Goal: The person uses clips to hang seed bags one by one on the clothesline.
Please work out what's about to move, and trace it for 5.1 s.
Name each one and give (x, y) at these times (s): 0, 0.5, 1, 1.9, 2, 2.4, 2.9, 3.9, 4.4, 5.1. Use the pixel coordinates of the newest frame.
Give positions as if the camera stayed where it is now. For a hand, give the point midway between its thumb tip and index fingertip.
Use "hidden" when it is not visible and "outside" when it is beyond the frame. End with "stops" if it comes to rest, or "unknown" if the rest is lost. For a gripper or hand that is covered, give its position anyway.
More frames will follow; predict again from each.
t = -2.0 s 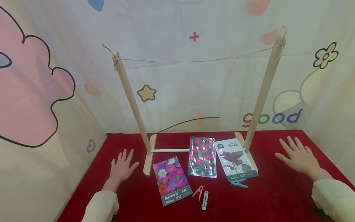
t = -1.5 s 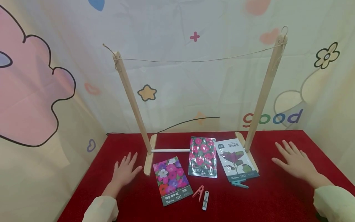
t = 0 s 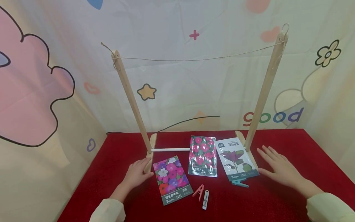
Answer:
purple and pink petunia seed packet: (172, 180) (172, 180) (172, 180) (175, 180) (176, 181) (177, 182) (178, 182) (180, 184) (180, 183) (179, 181)
left hand: (156, 161) (159, 161) (161, 162) (164, 164) (165, 165) (166, 165) (168, 166) (170, 165) (169, 164) (167, 160)
right hand: (254, 157) (249, 161) (246, 165) (242, 173) (241, 174) (241, 176) stops

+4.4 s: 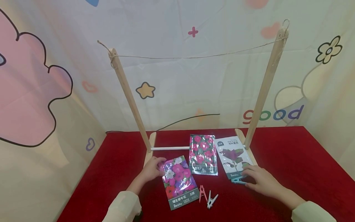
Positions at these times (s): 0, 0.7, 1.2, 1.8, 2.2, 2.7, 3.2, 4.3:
purple and pink petunia seed packet: (180, 182) (179, 179) (179, 178) (176, 176) (172, 171) (169, 162) (167, 157) (167, 145)
blue clothespin: (239, 181) (239, 179) (238, 177) (237, 172) (236, 167) (235, 159) (233, 152) (232, 134)
left hand: (168, 163) (166, 159) (167, 157) (163, 153) (161, 148) (157, 139) (156, 134) (154, 122)
right hand: (240, 176) (240, 175) (239, 173) (237, 167) (236, 162) (235, 154) (235, 148) (235, 131)

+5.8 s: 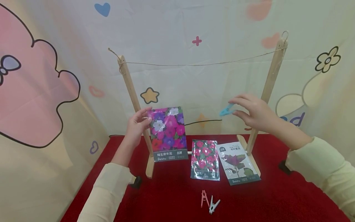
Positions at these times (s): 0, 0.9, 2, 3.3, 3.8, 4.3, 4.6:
purple and pink petunia seed packet: (168, 134) (167, 124) (167, 115) (164, 105) (165, 101) (164, 97) (165, 96)
blue clothespin: (227, 111) (220, 98) (208, 85) (199, 71) (195, 64) (193, 58) (191, 55)
left hand: (155, 112) (155, 101) (154, 92) (150, 83) (149, 79) (146, 77) (147, 77)
right hand: (229, 109) (221, 96) (210, 83) (201, 70) (197, 63) (195, 59) (193, 56)

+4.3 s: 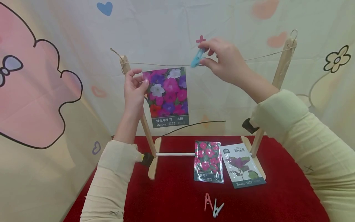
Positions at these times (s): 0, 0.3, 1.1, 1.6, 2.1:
blue clothespin: (197, 57) (195, 55) (186, 54) (182, 54) (178, 54)
right hand: (200, 59) (197, 55) (189, 53) (186, 53) (181, 52)

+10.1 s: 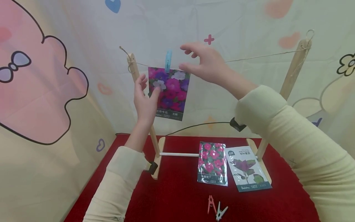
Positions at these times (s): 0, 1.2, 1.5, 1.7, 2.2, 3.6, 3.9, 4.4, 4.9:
left hand: (155, 83) (159, 96) (157, 102) (154, 107) (155, 120) (172, 144) (175, 148) (180, 154) (190, 162)
right hand: (182, 61) (199, 96) (202, 108) (204, 115) (208, 129) (214, 169) (216, 174) (217, 185) (219, 193)

